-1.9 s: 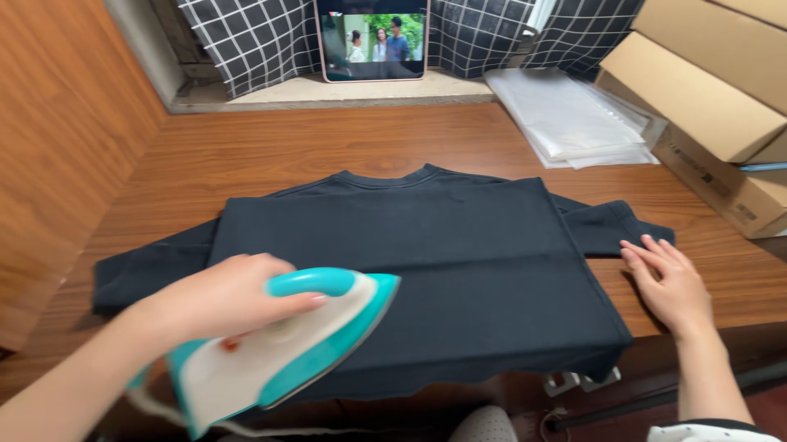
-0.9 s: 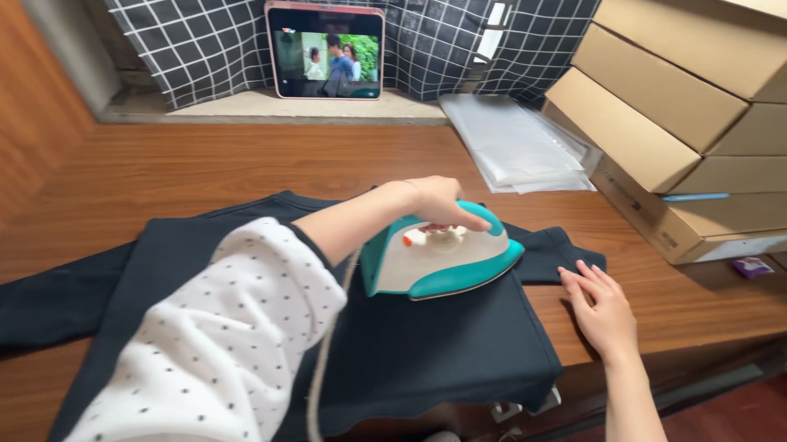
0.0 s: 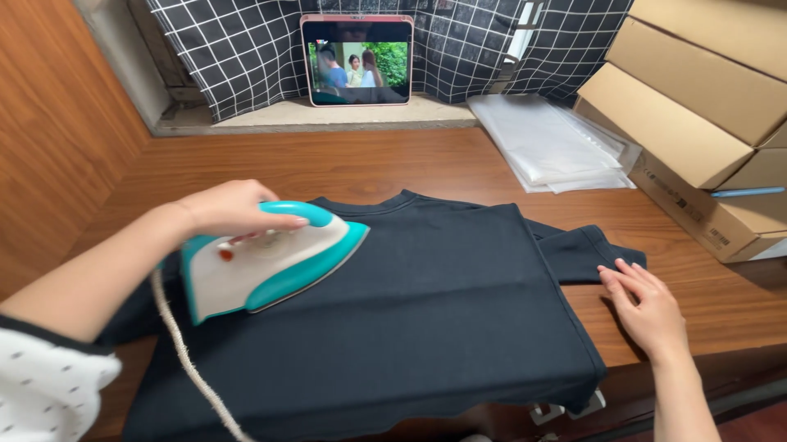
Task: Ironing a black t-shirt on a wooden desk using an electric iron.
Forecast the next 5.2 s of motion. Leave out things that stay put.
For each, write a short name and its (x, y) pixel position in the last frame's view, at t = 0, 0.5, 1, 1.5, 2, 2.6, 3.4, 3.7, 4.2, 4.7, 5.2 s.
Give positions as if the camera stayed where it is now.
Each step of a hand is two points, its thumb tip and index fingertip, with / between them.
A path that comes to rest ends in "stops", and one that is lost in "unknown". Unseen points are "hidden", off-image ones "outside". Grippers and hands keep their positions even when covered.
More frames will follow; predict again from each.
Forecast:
teal and white electric iron: (268, 260) (462, 229) (283, 251) (152, 282) (195, 299) (174, 301) (150, 409) (285, 368) (373, 338) (314, 362) (283, 364)
left hand: (305, 224)/(269, 238) (503, 197)/(461, 207) (320, 213)/(280, 222) (197, 211)/(145, 247) (221, 245)/(197, 269) (182, 235)/(157, 253) (159, 336)/(150, 375) (279, 331)/(325, 314) (343, 412)/(363, 382) (197, 345)/(221, 325) (162, 349)/(198, 335)
right hand: (608, 280)/(599, 271) (608, 273)/(600, 267) (609, 280)/(604, 271) (608, 278)/(602, 272) (449, 262)/(443, 242) (368, 251)/(373, 228) (367, 253)/(370, 235) (315, 277)/(359, 318) (383, 322)/(379, 296) (273, 327)/(304, 299) (251, 339)/(298, 320)

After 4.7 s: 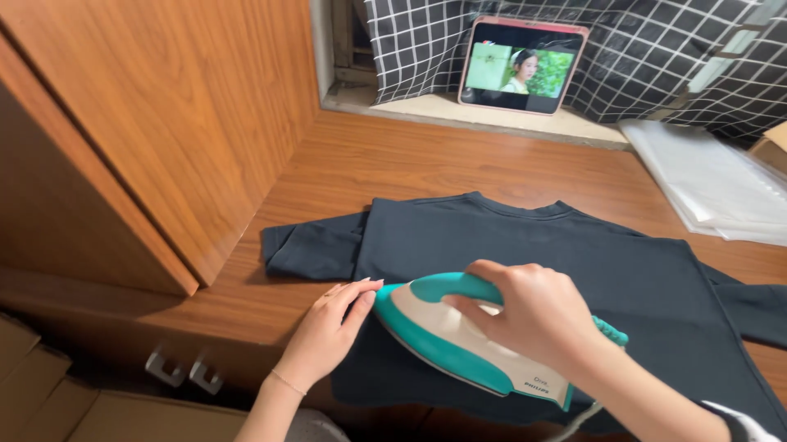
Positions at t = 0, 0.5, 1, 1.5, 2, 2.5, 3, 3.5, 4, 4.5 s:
teal and white electric iron: (480, 341) (452, 334) (433, 337) (450, 400) (702, 383) (706, 371) (703, 373) (697, 379) (702, 385) (710, 380)
left hand: (371, 297)/(382, 285) (334, 292)/(355, 288) (327, 279)/(349, 283) (334, 275)/(353, 284) (547, 369)/(540, 330) (553, 373)/(541, 324) stops
right hand: (449, 299)/(470, 282) (429, 305)/(467, 299) (404, 311)/(439, 297) (431, 381)/(477, 361) (682, 331)/(724, 354) (699, 316)/(731, 343) (700, 330)/(725, 327) (702, 328)/(761, 364) (721, 326)/(750, 351) (735, 313)/(758, 345)

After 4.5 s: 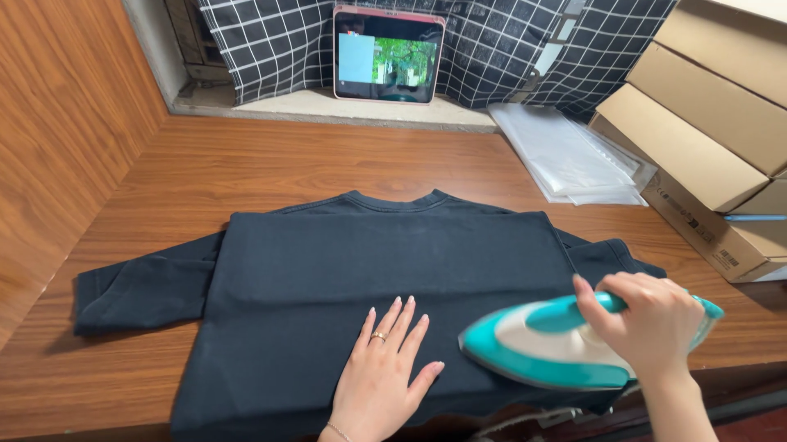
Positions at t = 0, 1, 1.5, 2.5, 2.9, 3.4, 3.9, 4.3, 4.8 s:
teal and white electric iron: (572, 341) (576, 332) (575, 334) (526, 343) (521, 350) (520, 347) (567, 379) (593, 332) (598, 346)
left hand: (441, 365)/(427, 318) (441, 364)/(426, 318) (443, 365)/(428, 318) (442, 358)/(417, 301) (442, 358)/(419, 307) stops
right hand: (583, 276)/(602, 301) (584, 264)/(604, 292) (579, 268)/(604, 296) (528, 275)/(553, 304) (524, 282)/(549, 311) (522, 274)/(549, 306) (566, 308)/(596, 324) (599, 273)/(628, 301) (608, 291)/(626, 307)

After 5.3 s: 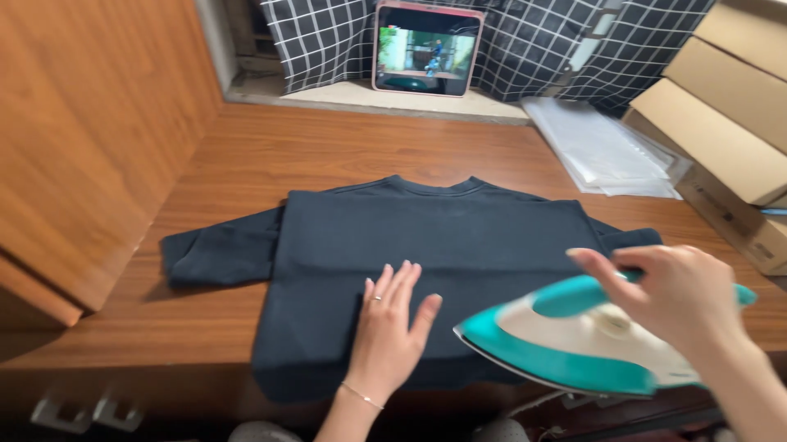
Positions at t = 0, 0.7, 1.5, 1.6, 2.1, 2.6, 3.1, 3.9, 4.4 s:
teal and white electric iron: (590, 338) (467, 319) (473, 312) (474, 324) (480, 330) (483, 327) (411, 342) (470, 324) (762, 378)
left hand: (435, 301)/(418, 268) (375, 300)/(377, 281) (372, 298)/(374, 280) (372, 298)/(374, 281) (375, 298)/(376, 281) (373, 300)/(376, 284) (285, 294)/(304, 278) (281, 310)/(283, 288) (322, 296)/(314, 273)
right hand: (579, 261)/(613, 282) (443, 290)/(498, 283) (447, 284)/(512, 288) (453, 304)/(513, 291) (461, 312)/(510, 291) (467, 306)/(516, 295) (381, 313)/(450, 307) (439, 287)/(487, 262) (755, 317)/outside

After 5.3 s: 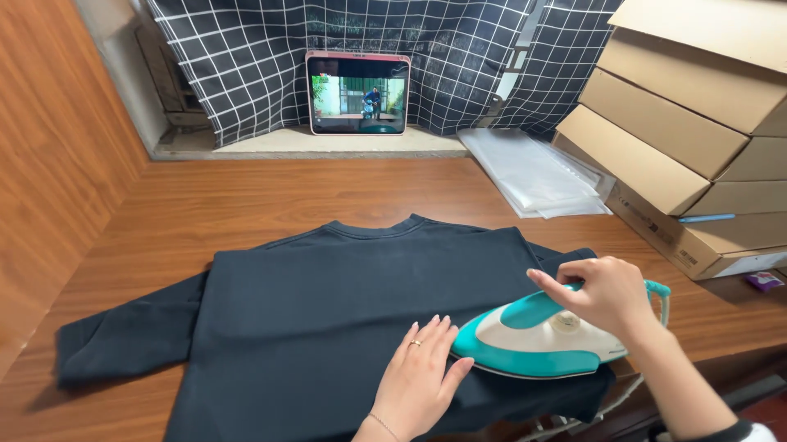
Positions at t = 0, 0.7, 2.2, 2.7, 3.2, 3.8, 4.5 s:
right hand: (535, 275)/(567, 302) (548, 282)/(570, 299) (561, 278)/(580, 300) (559, 269)/(575, 293) (558, 272)/(577, 298) (562, 271)/(588, 304) (559, 276)/(576, 304)

